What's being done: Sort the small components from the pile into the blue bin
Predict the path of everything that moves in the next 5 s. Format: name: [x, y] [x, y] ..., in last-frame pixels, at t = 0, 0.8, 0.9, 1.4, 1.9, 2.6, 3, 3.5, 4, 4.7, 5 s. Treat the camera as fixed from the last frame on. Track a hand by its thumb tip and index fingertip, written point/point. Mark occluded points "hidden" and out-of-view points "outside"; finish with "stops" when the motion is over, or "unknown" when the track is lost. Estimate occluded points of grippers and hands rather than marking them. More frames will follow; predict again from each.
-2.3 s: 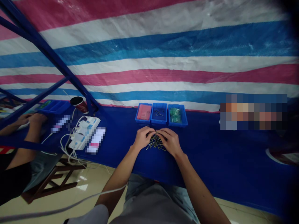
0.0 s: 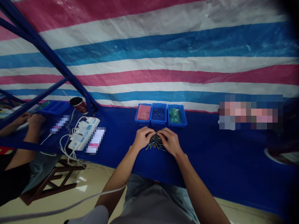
thin dark rod component: [156, 132] [156, 132] [156, 132] [157, 132] [157, 132] [157, 132] [158, 132] [158, 132] [158, 132] [163, 119] hidden
right hand: [159, 134]/[156, 134] [159, 134]/[156, 134] [159, 133]/[157, 134] [160, 133]/[158, 135] [160, 133]/[159, 135] [161, 132]/[161, 137] [161, 132]/[161, 137] [162, 132]/[159, 134] [162, 132]/[160, 133] [167, 123]/[166, 122] [168, 119]/[167, 117]

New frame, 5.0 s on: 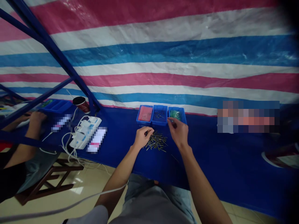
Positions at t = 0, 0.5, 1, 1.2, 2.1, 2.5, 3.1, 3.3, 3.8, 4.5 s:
thin dark rod component: [175, 158] [175, 158] [171, 147] [159, 134] [156, 132] stops
right hand: [168, 120]/[167, 119] [175, 158]/[177, 157] [176, 147]/[176, 149] [162, 133]/[161, 135] [159, 132]/[156, 133] [158, 133]/[156, 133] [159, 133]/[155, 134] [158, 133]/[155, 134] [159, 133]/[154, 133] [158, 133]/[158, 138]

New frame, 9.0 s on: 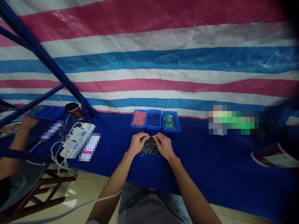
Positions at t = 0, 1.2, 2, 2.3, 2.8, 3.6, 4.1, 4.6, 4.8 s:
thin dark rod component: [151, 137] [150, 137] [150, 137] [151, 138] [152, 138] [151, 137] [152, 137] [157, 131] [156, 124]
right hand: [154, 136]/[154, 141] [153, 138]/[149, 137] [153, 138]/[150, 139] [153, 137]/[152, 140] [154, 137]/[157, 144] [155, 137]/[152, 139] [156, 137]/[153, 139] [161, 133]/[159, 133] [161, 127]/[160, 129]

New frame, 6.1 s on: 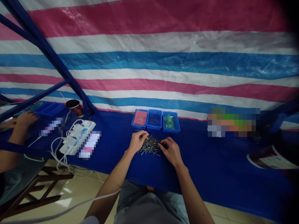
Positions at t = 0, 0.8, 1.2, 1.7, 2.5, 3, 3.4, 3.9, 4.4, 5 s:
thin dark rod component: [157, 143] [158, 141] [158, 141] [159, 141] [152, 137] stops
right hand: [158, 143]/[160, 144] [160, 142]/[160, 140] [161, 142]/[160, 143] [162, 141]/[160, 142] [155, 138]/[153, 139] [154, 139]/[151, 138] [155, 138]/[152, 139] [155, 138]/[153, 140] stops

